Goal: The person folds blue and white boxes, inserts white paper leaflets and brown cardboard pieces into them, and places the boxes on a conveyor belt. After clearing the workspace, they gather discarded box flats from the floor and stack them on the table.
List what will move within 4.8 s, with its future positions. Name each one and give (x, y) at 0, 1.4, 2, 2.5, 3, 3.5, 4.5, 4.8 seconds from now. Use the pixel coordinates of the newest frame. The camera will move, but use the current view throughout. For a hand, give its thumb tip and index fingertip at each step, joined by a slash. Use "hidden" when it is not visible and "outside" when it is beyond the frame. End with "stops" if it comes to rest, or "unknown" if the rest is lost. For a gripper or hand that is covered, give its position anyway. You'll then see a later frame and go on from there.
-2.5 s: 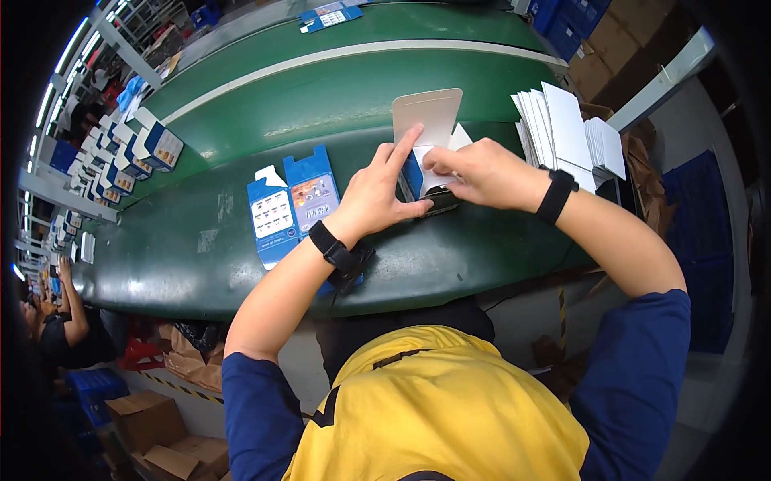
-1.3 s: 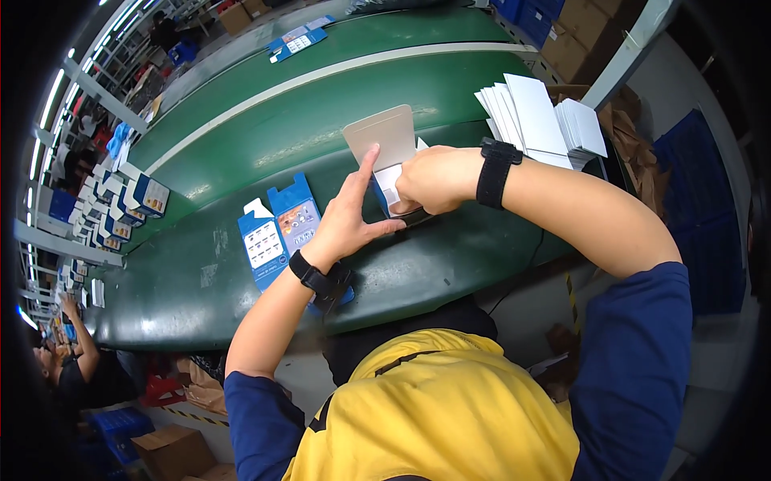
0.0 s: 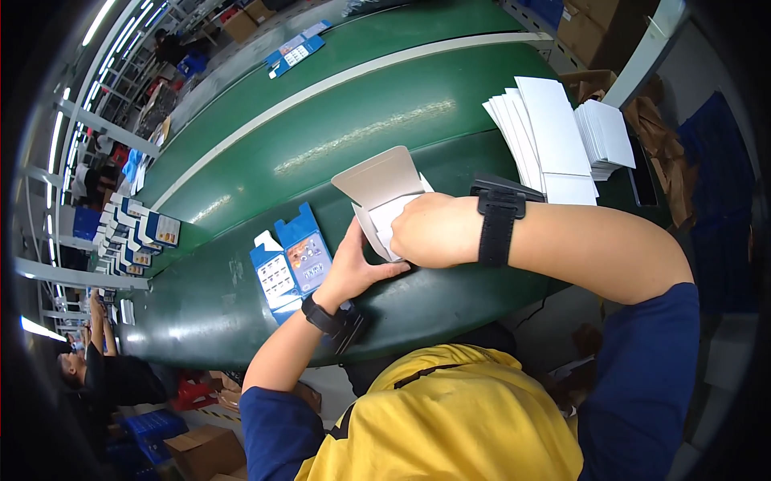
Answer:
blue and white box: (389, 214) (398, 184) (408, 214) (405, 212) (399, 215) (400, 213) (410, 208) (420, 214)
white and brown cardboard insert: (389, 222) hidden (401, 238) (405, 240) (398, 242) (398, 230) (406, 218) (414, 232)
right hand: (422, 247)/(420, 244) (402, 234)/(401, 226) (412, 245)/(411, 228) (414, 249)/(398, 216) (408, 254)/(398, 221) (420, 246)/(400, 226) (435, 236)/(432, 233) (433, 230)/(419, 220)

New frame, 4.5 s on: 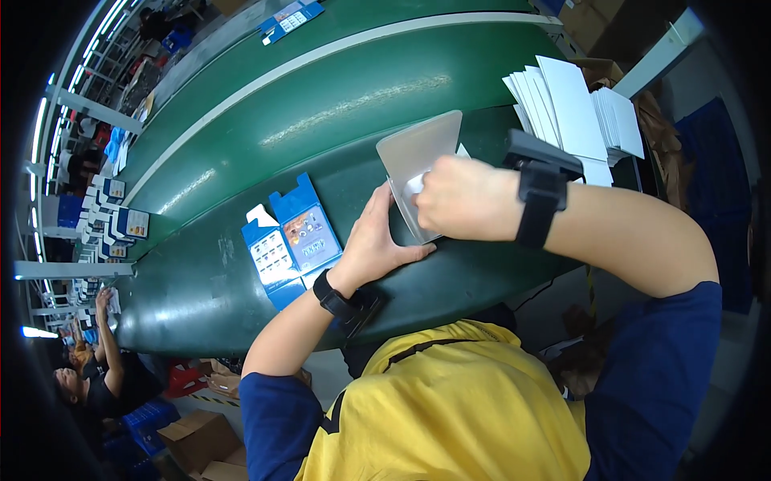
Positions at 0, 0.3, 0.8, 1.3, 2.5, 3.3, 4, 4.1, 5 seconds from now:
white and brown cardboard insert: (417, 196) (427, 212) (422, 208) (425, 215) (431, 209) (430, 206) (417, 218) (414, 215) (435, 217)
right hand: (448, 216)/(444, 213) (447, 210)/(432, 198) (443, 213)/(427, 209) (446, 207)/(431, 204) (454, 204)/(442, 202) (463, 209)/(454, 204) (439, 216)/(430, 210) (441, 215)/(433, 211) (455, 211)/(451, 208)

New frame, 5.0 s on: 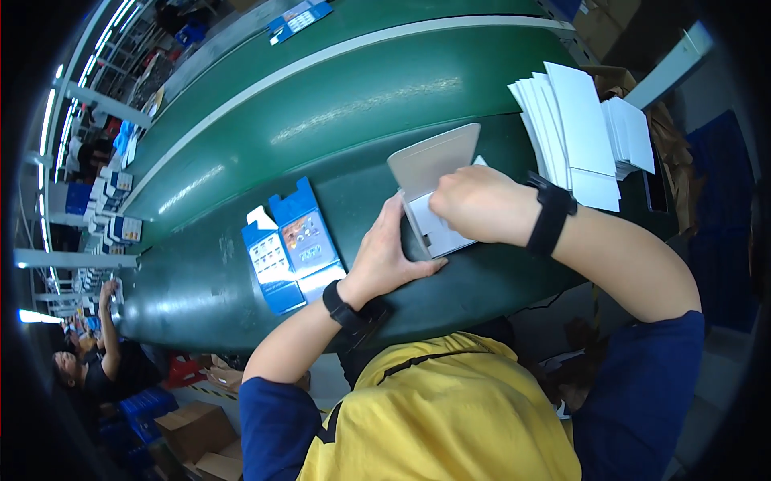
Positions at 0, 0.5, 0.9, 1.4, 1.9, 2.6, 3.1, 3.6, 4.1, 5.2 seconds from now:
blue and white box: (435, 201) (454, 197) (451, 196) (452, 195) (452, 196) (423, 195) (427, 196) (428, 200) (453, 195) (455, 198)
white and brown cardboard insert: (436, 226) (450, 214) (451, 217) (456, 216) (447, 215) (426, 224) (420, 212) (424, 219) (449, 212) (450, 215)
right hand: (457, 221)/(454, 217) (485, 231)/(472, 237) (462, 213)/(447, 215) (478, 203)/(461, 211) (478, 198)/(456, 187) (448, 227)/(438, 218) (442, 238)/(437, 234) (454, 231)/(452, 229) (510, 204)/(489, 183) (450, 245)/(442, 239)

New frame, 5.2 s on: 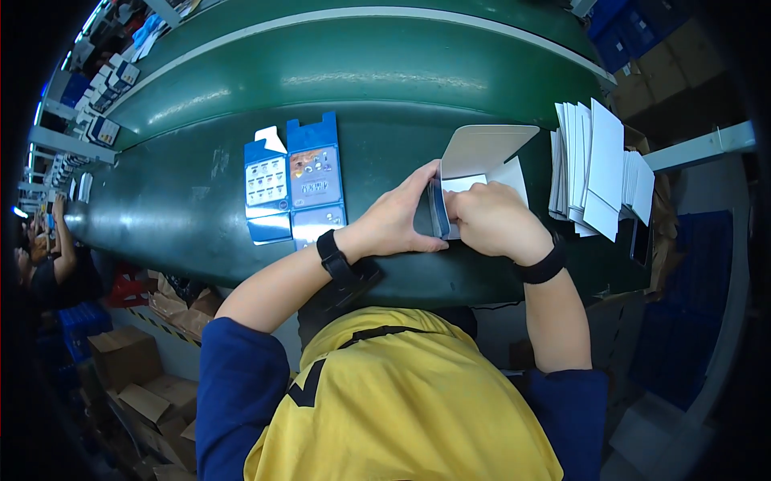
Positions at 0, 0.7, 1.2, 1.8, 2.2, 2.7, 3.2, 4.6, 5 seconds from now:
blue and white box: (477, 183) (469, 196) (466, 194) (429, 179) (428, 174) (378, 135) (416, 193) (381, 135) (384, 126)
white and brown cardboard insert: (463, 198) (463, 223) (470, 218) (477, 162) (475, 184) (518, 185) hidden (483, 205) (483, 205)
folded white paper leaflet: hidden hidden hidden hidden hidden (389, 137) hidden (487, 289) (473, 252)
left hand: (441, 247)/(438, 160) (439, 253)/(443, 168) (437, 243)/(442, 158) (398, 215)/(413, 131) (399, 225)/(406, 135) (372, 211)/(335, 123) (396, 241)/(358, 177) (448, 215)/(462, 183) (350, 119)/(336, 104)
right hand: (458, 225)/(450, 218) (472, 231)/(469, 210) (482, 228)/(462, 200) (441, 198)/(437, 185) (485, 190)/(483, 180) (535, 205)/(527, 187) (443, 224)/(453, 202) (506, 282)/(513, 269) (492, 245)/(498, 235)

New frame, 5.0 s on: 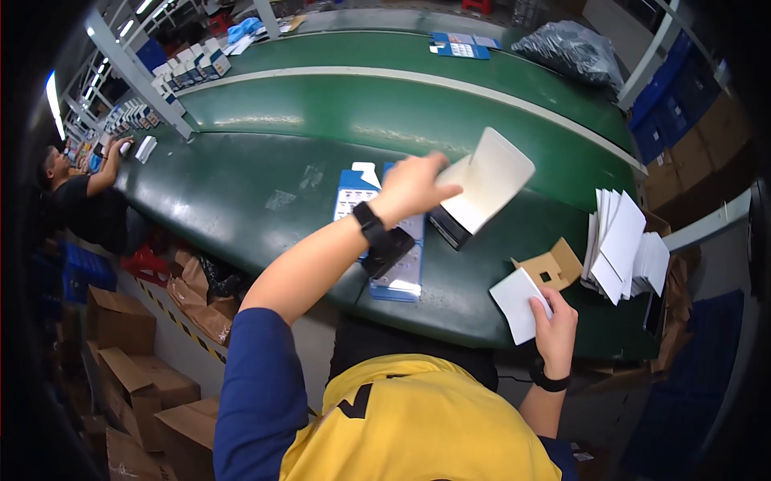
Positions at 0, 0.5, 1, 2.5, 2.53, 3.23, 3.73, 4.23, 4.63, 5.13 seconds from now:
blue and white box: (477, 192) (397, 88) (360, 93) stops
folded white paper leaflet: (522, 303) (551, 301) (562, 262) (544, 272) stops
blue and white box: (376, 222) (376, 222) (376, 222) (393, 226) (392, 225) (372, 243) (468, 259) (473, 307) (470, 308) (456, 313)
left hand: (448, 181)/(437, 166) (388, 89)/(384, 86) (390, 188)/(392, 167) (377, 276)/(367, 231) (380, 276)/(368, 230) (341, 218)/(335, 187) (444, 364)/(461, 261) (445, 321)/(447, 276) (448, 334)/(459, 315) (441, 341)/(460, 319)
right hand: (535, 302)/(539, 295) (561, 292)/(559, 286) (577, 278)/(595, 261) (419, 285)/(430, 239) (417, 283)/(431, 235) (411, 308)/(412, 268) (454, 312)/(531, 219) (474, 354)/(517, 252) (488, 307)/(516, 246) (478, 320)/(495, 282)

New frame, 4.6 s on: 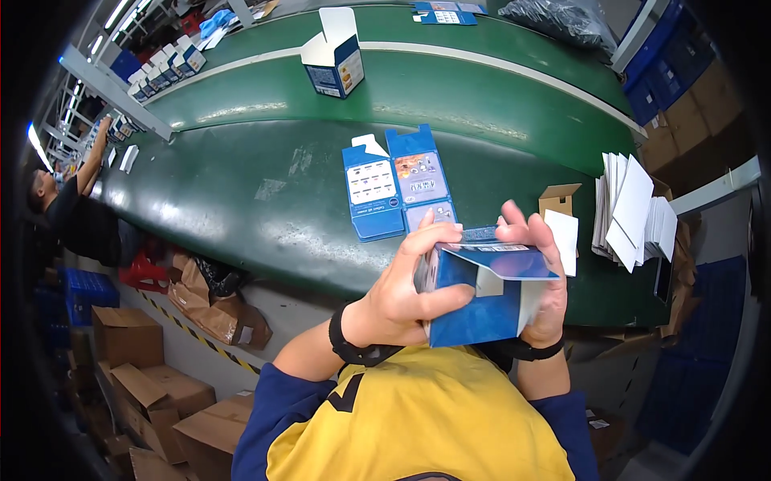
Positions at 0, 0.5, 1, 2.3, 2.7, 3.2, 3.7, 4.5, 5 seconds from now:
blue and white box: (484, 289) (468, 297) (449, 318) (445, 296) (425, 105) (393, 59) stops
blue and white box: (399, 185) (399, 185) (399, 185) (399, 185) (399, 185) (402, 195) (398, 182) (452, 234) (456, 283)
left hand: (459, 317)/(471, 296) (453, 327)/(475, 301) (444, 340)/(475, 289) (468, 306)/(450, 208) (377, 185)/(382, 134) (376, 209)/(348, 159) (355, 165)/(318, 143) (417, 274)/(444, 223) (421, 279)/(406, 217)
right hand: (502, 284)/(528, 213) (495, 302)/(512, 256) (466, 317)/(463, 262) (573, 309)/(530, 174) (449, 121)/(461, 77) (440, 160)/(477, 124) (428, 223)/(479, 164) (434, 276)/(527, 166) (482, 372)/(508, 198)

